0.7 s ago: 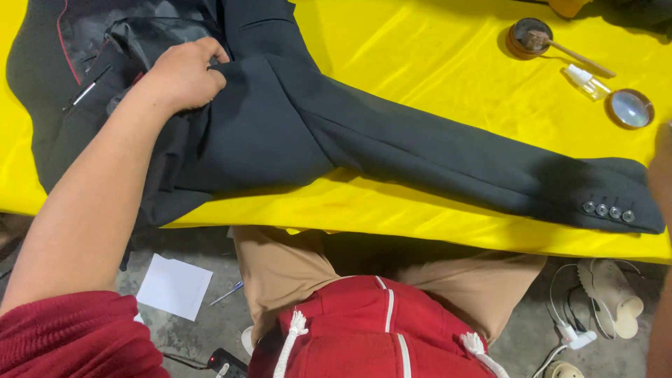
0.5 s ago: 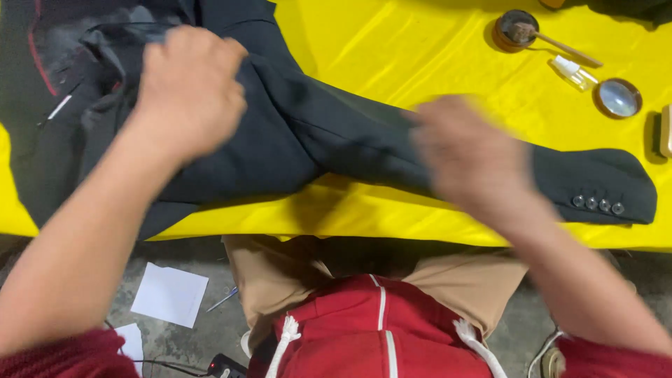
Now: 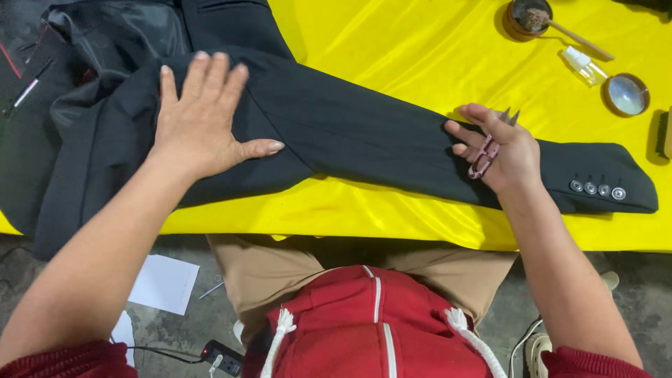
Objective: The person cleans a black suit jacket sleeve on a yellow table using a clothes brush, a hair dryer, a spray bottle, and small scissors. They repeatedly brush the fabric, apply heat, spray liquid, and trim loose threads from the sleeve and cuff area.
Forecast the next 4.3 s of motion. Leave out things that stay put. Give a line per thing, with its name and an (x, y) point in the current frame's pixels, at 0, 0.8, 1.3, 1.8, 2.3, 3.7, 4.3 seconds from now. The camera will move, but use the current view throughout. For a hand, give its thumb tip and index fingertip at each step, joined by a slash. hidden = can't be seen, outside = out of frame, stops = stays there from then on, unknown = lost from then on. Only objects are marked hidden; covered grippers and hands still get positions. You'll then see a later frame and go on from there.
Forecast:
black suit jacket: (236, 118) (232, 103) (238, 114) stops
small pink thread scissors: (490, 147) (343, 102) (489, 44) (505, 81) stops
thin wooden-handled brush: (571, 36) (571, 36) (571, 36) (571, 36) (599, 28) (292, 70) (298, 81)
left hand: (280, 142)/(244, 64) (291, 180)/(299, 141) (340, 153)/(306, 92) (281, 104)/(253, 58) (292, 119)/(227, 41) (229, 102)/(204, 39) (203, 73)/(175, 35)
right hand: (488, 113)/(470, 110) (320, 71)/(302, 77) (464, 63)/(477, 37) (572, 24)/outside (559, 9)/outside (274, 87)/(247, 87) (272, 105)/(255, 110)

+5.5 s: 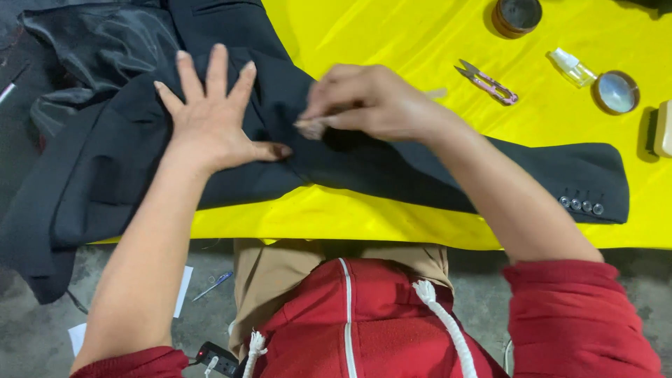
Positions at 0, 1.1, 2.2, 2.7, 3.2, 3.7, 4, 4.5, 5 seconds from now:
black suit jacket: (226, 121) (226, 121) (226, 121) (217, 124) (220, 128) (229, 131) (232, 124) (221, 124) (214, 133)
thin wooden-handled brush: (373, 110) (337, 103) hidden outside (294, 120) (315, 136) (397, 179) (355, 128) (324, 94)
left hand: (288, 152)/(251, 61) (239, 114)/(205, 42) (360, 222)/(341, 154) (208, 56)/(193, 36) (220, 59)/(217, 74) (236, 63)/(211, 53) (228, 65)/(203, 50) (302, 177)/(283, 81) (252, 148)/(228, 49)
right hand: (324, 119)/(306, 119) (279, 131)/(268, 138) unknown

